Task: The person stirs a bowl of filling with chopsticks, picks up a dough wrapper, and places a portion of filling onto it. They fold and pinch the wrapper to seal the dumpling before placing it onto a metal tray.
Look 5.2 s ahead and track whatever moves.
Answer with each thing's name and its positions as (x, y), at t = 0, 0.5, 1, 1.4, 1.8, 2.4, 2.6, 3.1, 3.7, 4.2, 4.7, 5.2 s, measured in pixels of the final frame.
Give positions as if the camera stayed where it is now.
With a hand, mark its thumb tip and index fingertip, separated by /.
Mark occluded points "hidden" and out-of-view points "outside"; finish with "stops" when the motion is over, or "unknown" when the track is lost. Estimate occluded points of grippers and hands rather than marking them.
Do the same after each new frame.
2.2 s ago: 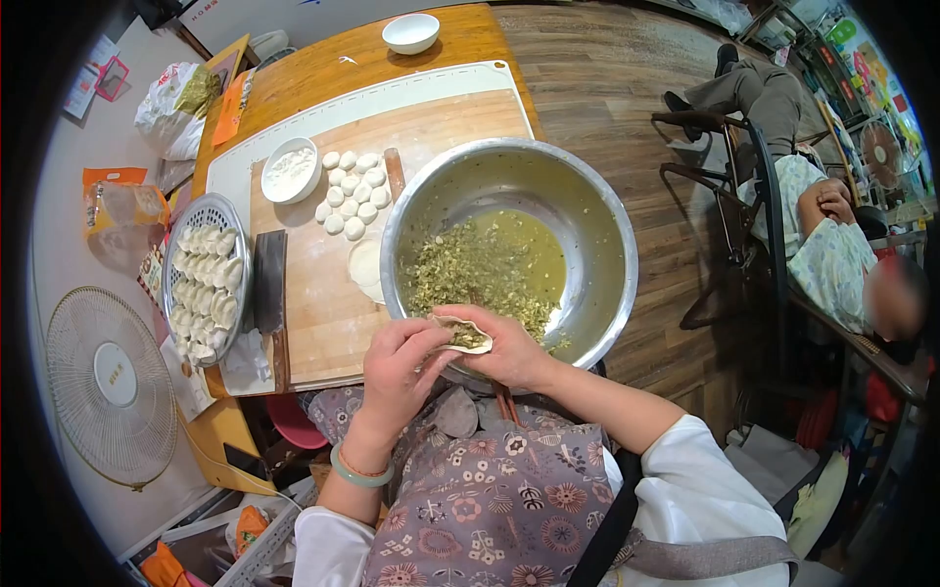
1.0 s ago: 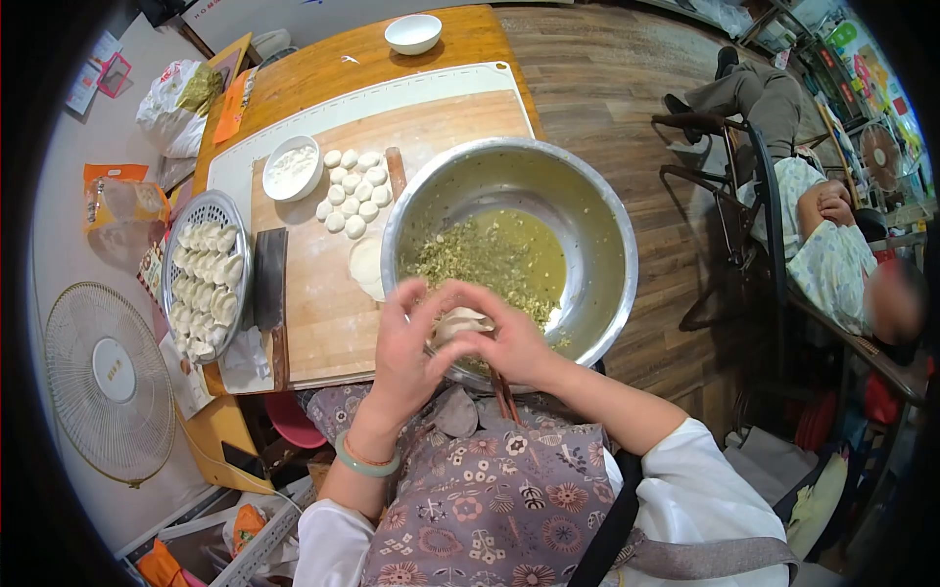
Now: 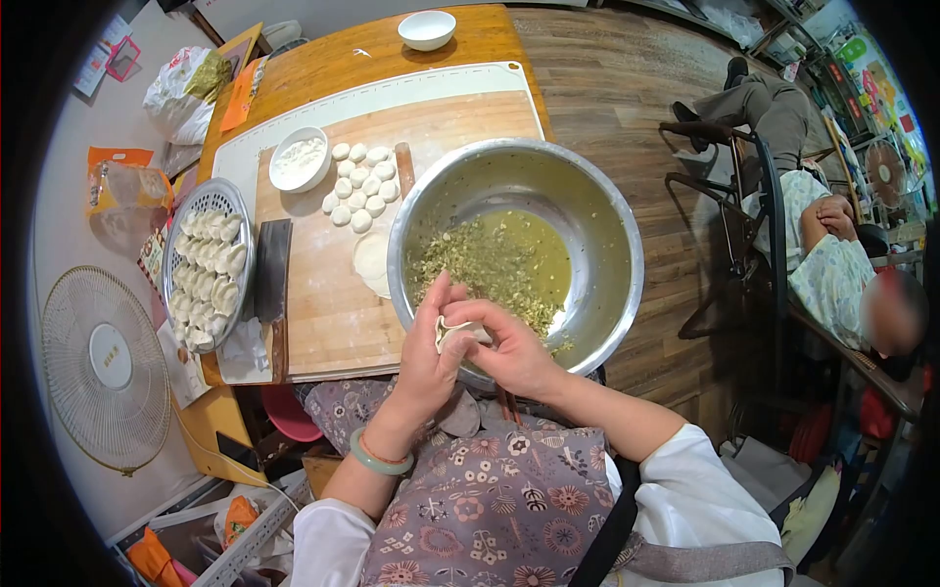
filled white dumpling: (458, 332) (469, 334) (476, 351) (458, 322) (461, 339) (472, 358) (474, 358) (448, 318) (450, 324) (284, 158) (249, 168) (169, 273)
left hand: (470, 334)/(442, 276) (443, 318)/(463, 314) (461, 343)/(478, 345) (429, 304)/(468, 308) (440, 320)/(471, 348) (461, 330)/(472, 338) (458, 328)/(466, 344) (453, 367)/(453, 281) (433, 359)/(446, 332) (277, 157)/(279, 155) (244, 172)/(244, 168) (163, 270)/(163, 267)
right hand: (457, 346)/(450, 323) (460, 347)/(467, 286) (461, 361)/(438, 311) (478, 321)/(467, 275) (472, 327)/(449, 311) (468, 333)/(443, 315) (470, 328)/(448, 315) (455, 350)/(458, 272) (454, 347)/(439, 299) (471, 330)/(471, 284) (482, 323)/(477, 285) (445, 342)/(431, 311)

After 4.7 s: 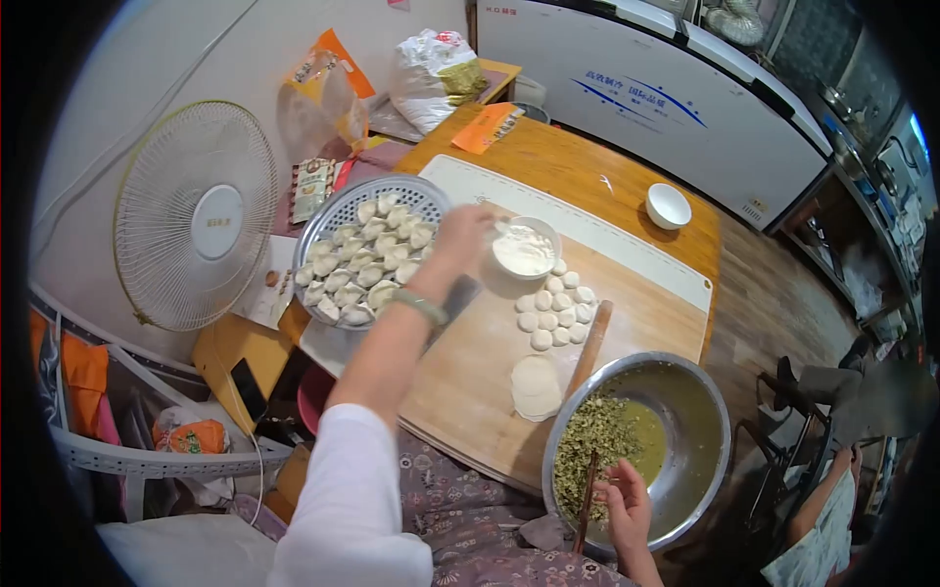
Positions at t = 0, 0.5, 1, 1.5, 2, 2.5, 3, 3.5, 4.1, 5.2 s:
filled white dumpling: (495, 223) (335, 220) hidden hidden hidden hidden hidden hidden hidden hidden
round dough wrapper / dumpling: (535, 382) (535, 382) (535, 382) (535, 382) (519, 395) (528, 435) (535, 438) (571, 434) (581, 437) (616, 483)
pair of brown wooden chopsticks: (586, 502) (586, 502) (586, 502) (582, 509) (646, 510) (632, 496) (635, 479) (663, 500) (656, 530) (604, 549)
left hand: (490, 223)/(489, 218) (332, 212)/(333, 209) (335, 217)/(338, 213) (535, 371)/(535, 360) (512, 388)/(514, 385) (527, 426)/(533, 410) (535, 429)/(539, 412) (562, 418)/(581, 409) (569, 422)/(590, 414) (606, 507)/(619, 486)
right hand: (608, 490)/(620, 462) (573, 489)/(579, 461) (576, 488)/(584, 465) (601, 514)/(586, 495) (634, 508)/(636, 497) (616, 493)/(612, 488) (621, 479)/(617, 467) (647, 507)/(655, 495) (646, 531)/(654, 520) (652, 482)/(626, 459)

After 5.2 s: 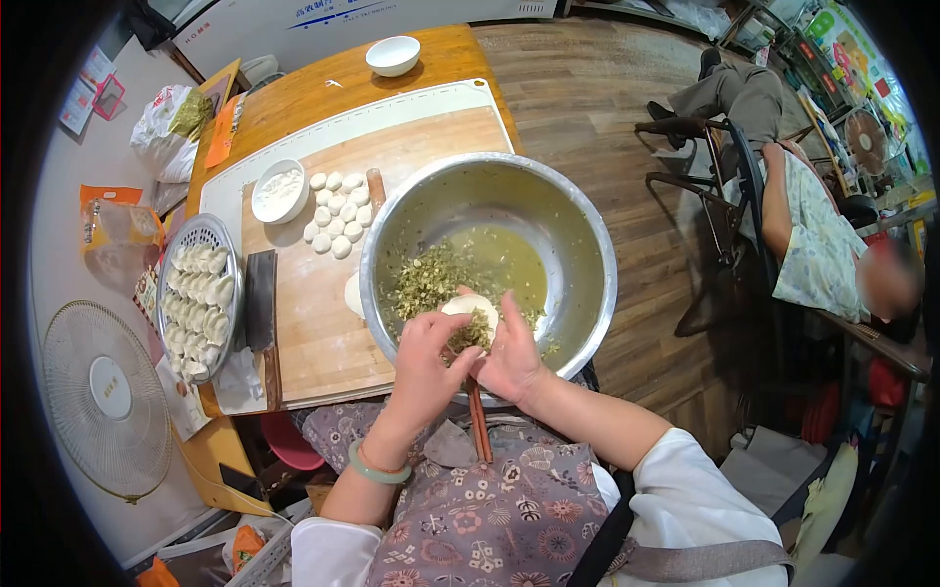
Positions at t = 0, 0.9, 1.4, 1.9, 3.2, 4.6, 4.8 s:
round dough wrapper / dumpling: (472, 320) (476, 322) (466, 331) (459, 339) (454, 342) (445, 346) (425, 344)
left hand: (473, 352)/(465, 322) (417, 323)/(411, 306) (460, 353)/(461, 338) (439, 355)/(434, 342) (437, 351)/(432, 339) (426, 340)/(439, 313) (388, 333)/(426, 318)
right hand: (510, 292)/(461, 290) (519, 287)/(467, 286) (506, 299)/(451, 299) (450, 357)/(438, 316) (451, 358)/(442, 318) (444, 367)/(443, 322) (456, 382)/(458, 344)

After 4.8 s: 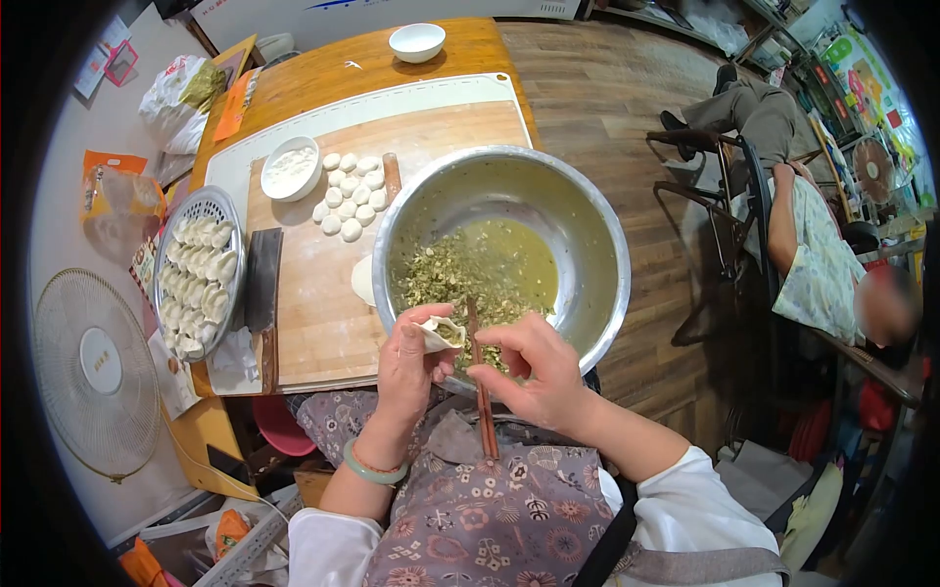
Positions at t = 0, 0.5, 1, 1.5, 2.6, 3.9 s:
round dough wrapper / dumpling: (442, 335) (449, 340) (476, 356) (469, 357) hidden (388, 290)
left hand: (407, 320)/(445, 308) (410, 330)/(448, 311) (454, 353)/(475, 339) (461, 347)/(476, 339) (447, 334)/(462, 342) (361, 309)/(369, 296)
right hand: (476, 375)/(482, 337) (460, 370)/(475, 300) (457, 381)/(440, 309) (455, 376)/(436, 312) (452, 336)/(443, 318) (431, 362)/(431, 298)

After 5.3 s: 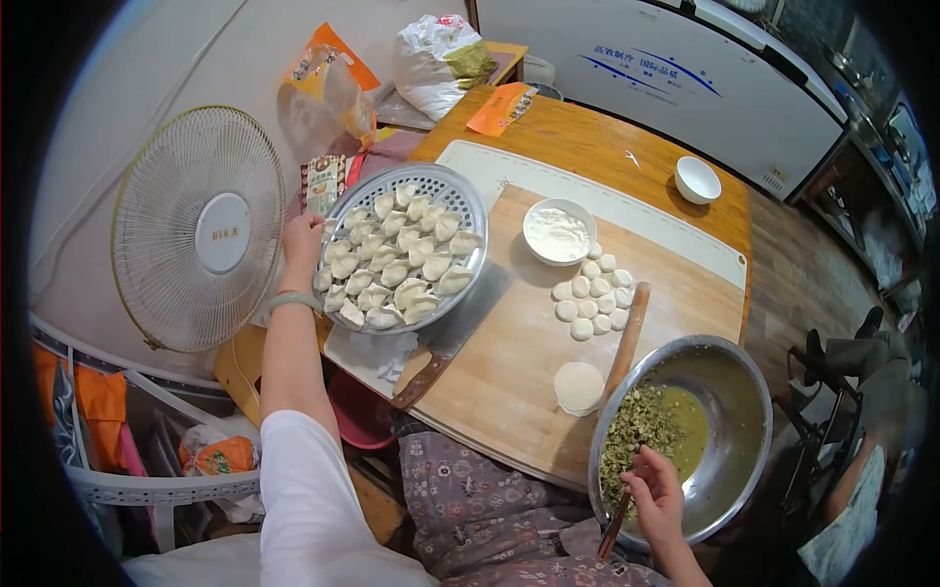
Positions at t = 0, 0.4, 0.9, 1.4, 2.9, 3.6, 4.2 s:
round dough wrapper: (579, 386) (579, 386) (579, 386) (577, 402) (560, 405) (554, 410) (514, 398)
pair of brown wooden chopsticks: (621, 506) (621, 506) (619, 508) (679, 512) (675, 490) (677, 484) (680, 482)
left hand: (320, 226)/(320, 220) (331, 237)/(332, 231) (568, 373)/(569, 365) (571, 404)/(568, 402) (546, 406)/(555, 395) (529, 417)/(542, 401) (497, 386)/(502, 384)
right hand: (631, 482)/(642, 452) (624, 483)/(633, 456) (637, 516)/(622, 498) (673, 508)/(677, 498) (664, 492)/(661, 483) (669, 490)/(665, 480) (670, 487)/(667, 475)

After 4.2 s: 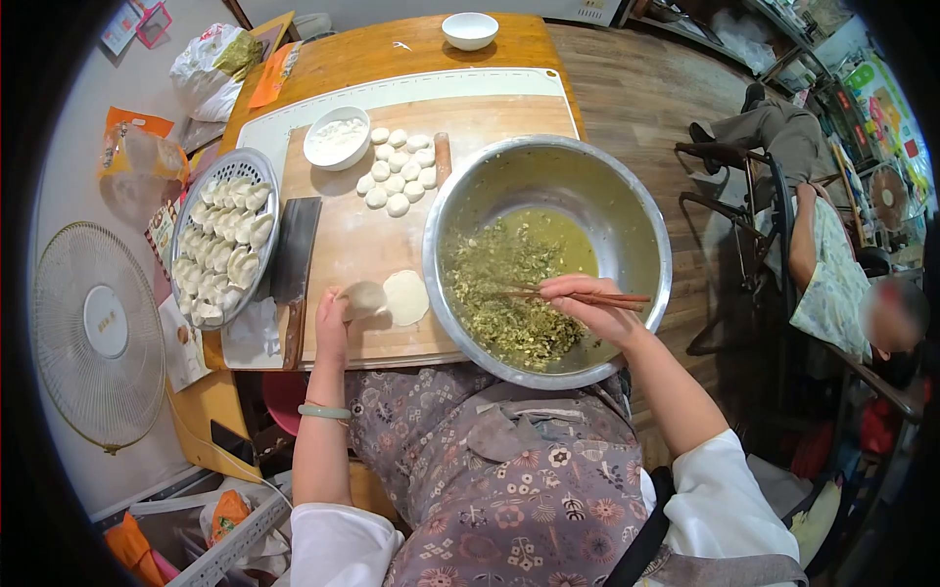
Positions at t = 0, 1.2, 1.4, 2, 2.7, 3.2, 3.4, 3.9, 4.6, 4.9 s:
round dough wrapper: (363, 301) (353, 304) (411, 282) (447, 270) (425, 285) (409, 290) (404, 294) (464, 278) (498, 289) (531, 301)
pair of brown wooden chopsticks: (573, 296) (566, 281) (593, 278) (578, 326) (567, 292) (558, 294) (562, 284) (555, 354) (589, 387) (589, 387)
left hand: (342, 298)/(347, 294) (325, 305)/(333, 276) (394, 267)/(407, 247) (409, 258)/(439, 239) (387, 273)/(418, 251) (367, 280)/(395, 258) (360, 284)/(390, 259) (424, 266)/(457, 245) (453, 270)/(492, 250) (510, 289)/(509, 265)
right hand: (557, 304)/(545, 294) (565, 280)/(552, 268) (598, 282)/(586, 269) (589, 360)/(582, 348) (551, 295)/(542, 286) (557, 287)/(545, 279) (566, 282)/(554, 273) (557, 375)/(541, 365) (543, 288)/(509, 276) (578, 274)/(523, 264)

